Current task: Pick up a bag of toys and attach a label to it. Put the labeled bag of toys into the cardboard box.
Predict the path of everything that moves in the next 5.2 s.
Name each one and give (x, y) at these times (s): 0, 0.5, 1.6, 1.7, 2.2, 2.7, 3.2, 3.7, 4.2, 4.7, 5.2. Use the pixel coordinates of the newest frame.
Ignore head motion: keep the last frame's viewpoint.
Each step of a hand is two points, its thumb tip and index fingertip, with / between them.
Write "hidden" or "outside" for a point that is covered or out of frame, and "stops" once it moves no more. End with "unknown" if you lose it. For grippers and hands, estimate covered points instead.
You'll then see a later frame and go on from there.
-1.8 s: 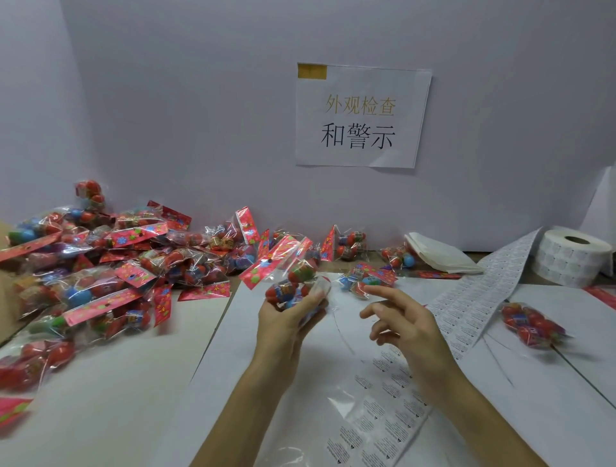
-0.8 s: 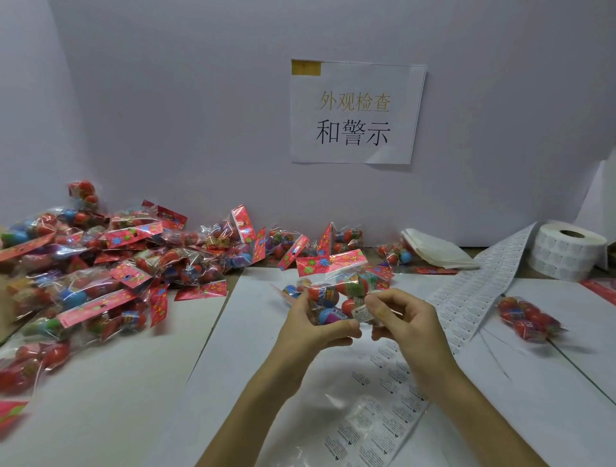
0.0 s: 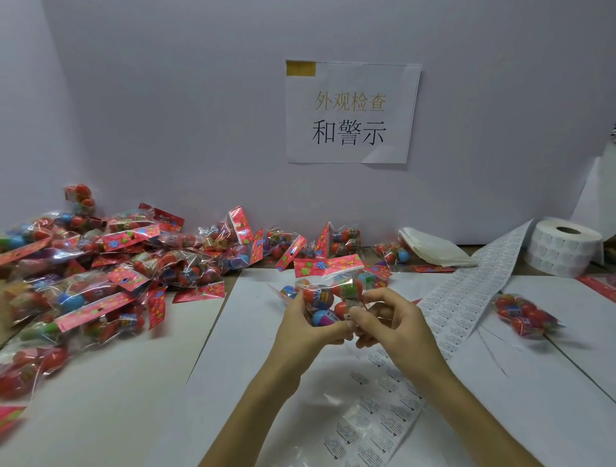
clear bag of colorful toy eggs with red header: (331, 293) (327, 294) (350, 317) (353, 323) (351, 333) (353, 339) (368, 346) outside hidden hidden hidden
clear bag of colorful toy eggs with red header: (374, 275) (374, 275) (374, 275) (374, 275) (374, 275) (374, 275) (374, 275) (374, 275) (374, 275) (354, 282) (344, 276)
small white printed label: (354, 310) (349, 308) (365, 352) (370, 355) (368, 367) (362, 376) (355, 386) hidden hidden hidden hidden
left hand: (356, 322)/(331, 293) (356, 318)/(323, 286) (361, 326)/(351, 311) (367, 321)/(355, 306) (348, 309)/(348, 318) (349, 307)/(356, 322) (353, 308)/(354, 308) (330, 303)/(340, 307) (339, 319)/(347, 324) (327, 315)/(336, 312) (339, 292)/(340, 295)
right hand: (355, 307)/(355, 300) (356, 308)/(353, 300) (362, 300)/(358, 311) (366, 300)/(363, 313) (358, 311)/(356, 309) (375, 323)/(369, 298) (382, 321)/(377, 323) (509, 259)/(512, 246) (378, 291)/(373, 272) (357, 289)/(358, 269) (362, 300)/(346, 285)

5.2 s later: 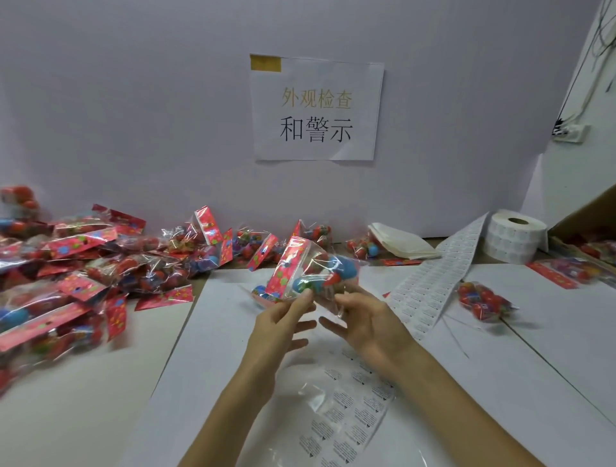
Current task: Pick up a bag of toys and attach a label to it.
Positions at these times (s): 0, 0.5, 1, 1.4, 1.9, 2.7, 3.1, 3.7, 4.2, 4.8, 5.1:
clear bag of colorful toy eggs with red header: (315, 273) (304, 281) (304, 295) (308, 300) (302, 319) (337, 331) (328, 324) (325, 327) (294, 333) (302, 329) (302, 329)
long strip of white labels: (412, 313) (412, 313) (412, 313) (412, 313) (412, 313) (412, 313) (412, 313) (412, 313) (426, 335) (396, 357) (379, 350)
left hand: (310, 289)/(312, 292) (307, 293)/(306, 297) (312, 315)/(296, 300) (321, 320)/(303, 300) (302, 295)/(297, 309) (344, 339)/(327, 318) (332, 335)/(312, 308) (315, 309)/(293, 292) (288, 314)/(255, 282) (335, 336)/(331, 326) (324, 321)/(336, 330)
right hand: (334, 296)/(318, 282) (327, 287)/(322, 287) (318, 300)/(316, 299) (317, 310)/(316, 304) (310, 306)/(311, 304) (329, 297)/(337, 292) (324, 297)/(325, 305) (328, 296)/(328, 300) (334, 387)/(318, 349) (338, 317)/(340, 316) (327, 311)/(320, 292)

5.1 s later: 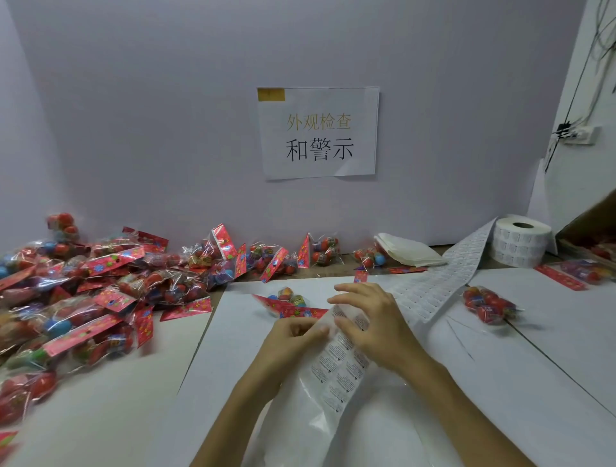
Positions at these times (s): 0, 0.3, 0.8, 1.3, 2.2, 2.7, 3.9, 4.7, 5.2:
long strip of white labels: (366, 337) (377, 319) (357, 324) (355, 323) (356, 321) (374, 304) (364, 324) (437, 339) (437, 339)
small white printed label: hidden hidden hidden hidden (326, 320) (326, 315) (371, 281) (330, 313) (331, 300)
left hand: (329, 324)/(340, 332) (319, 314)/(331, 319) (313, 305)/(327, 305) (321, 318)/(329, 314) (326, 323)/(337, 318) (323, 313)/(334, 315) (321, 312)/(305, 286) (309, 295)/(329, 294) (319, 295)/(321, 283)
right hand: (333, 315)/(325, 298) (315, 328)/(308, 301) (325, 317)/(321, 306) (325, 321)/(326, 314) (324, 317)/(332, 314) (325, 317)/(323, 316) (369, 280)/(365, 288) (335, 304)/(331, 293) (333, 298)/(335, 298)

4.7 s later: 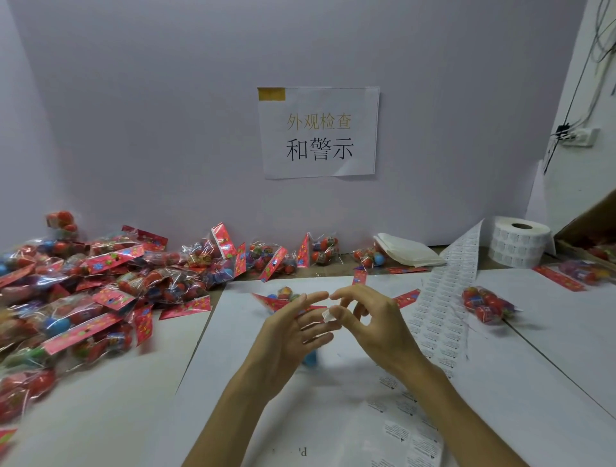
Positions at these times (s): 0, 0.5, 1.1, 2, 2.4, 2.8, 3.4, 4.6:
clear bag of colorful toy eggs with red header: (308, 345) (308, 345) (308, 345) (308, 345) (304, 335) (307, 339) (323, 324) (286, 295)
small white printed label: (329, 312) (330, 299) (326, 319) (337, 298) (333, 293) (339, 293) (359, 281) (315, 294)
left hand: (308, 294)/(328, 293) (318, 294)/(321, 282) (328, 317)/(329, 315) (331, 310)/(336, 299) (309, 326)/(299, 309) (313, 327)/(289, 297) (324, 310)/(312, 299) (297, 295)/(291, 289)
right hand: (334, 302)/(330, 292) (332, 297)/(334, 297) (325, 319)/(328, 317) (336, 293)/(336, 297) (336, 300)/(337, 296) (320, 330)/(336, 293) (338, 303)/(355, 281) (338, 294)/(317, 293)

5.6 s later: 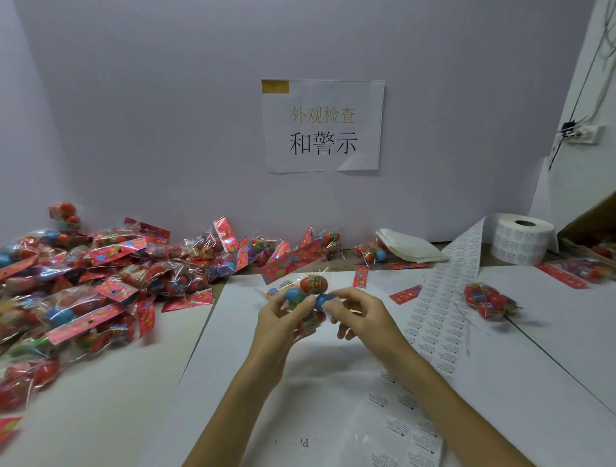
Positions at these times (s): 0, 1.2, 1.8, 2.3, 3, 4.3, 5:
clear bag of colorful toy eggs with red header: (304, 289) (306, 289) (306, 290) (310, 290) (306, 290) (329, 320) (333, 303)
small white printed label: (327, 304) (330, 308) (326, 308) (329, 309) (325, 312) (338, 353) hidden
left hand: (317, 296)/(306, 283) (323, 302)/(307, 290) (329, 314)/(313, 292) (330, 303)/(317, 287) (317, 297)/(312, 291) (327, 309)/(330, 316) (291, 280)/(318, 292)
right hand: (326, 298)/(326, 296) (335, 292)/(327, 302) (333, 295)/(328, 303) (329, 296)/(330, 304) (330, 303)/(327, 304) (332, 296)/(329, 305) (359, 298)/(356, 296)

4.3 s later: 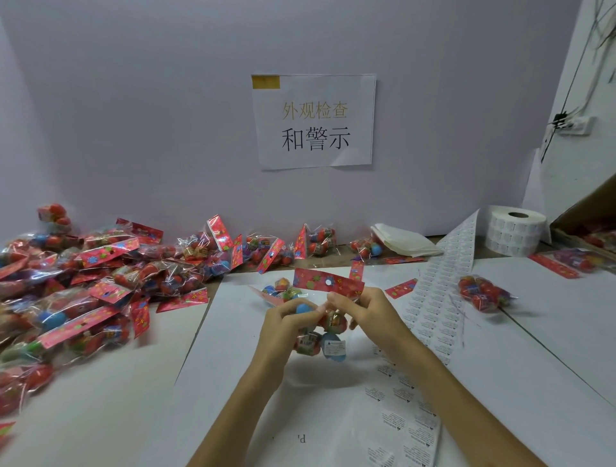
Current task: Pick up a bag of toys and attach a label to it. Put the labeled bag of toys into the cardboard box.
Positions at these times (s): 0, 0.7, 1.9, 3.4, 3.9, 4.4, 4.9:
clear bag of colorful toy eggs with red header: (324, 316) (328, 299) (320, 282) (330, 320) (355, 327) hidden hidden
small white printed label: (334, 349) hidden hidden (309, 297) hidden hidden hidden
left hand: (322, 305)/(325, 312) (285, 277)/(313, 288) (309, 296)/(302, 280) (303, 293)/(310, 292) unknown
right hand: (327, 292)/(324, 301) (353, 293)/(351, 291) (336, 303)/(329, 291) (336, 296)/(339, 282) (376, 282)/(367, 287) (532, 226)/(525, 224) (325, 266)/(330, 246)

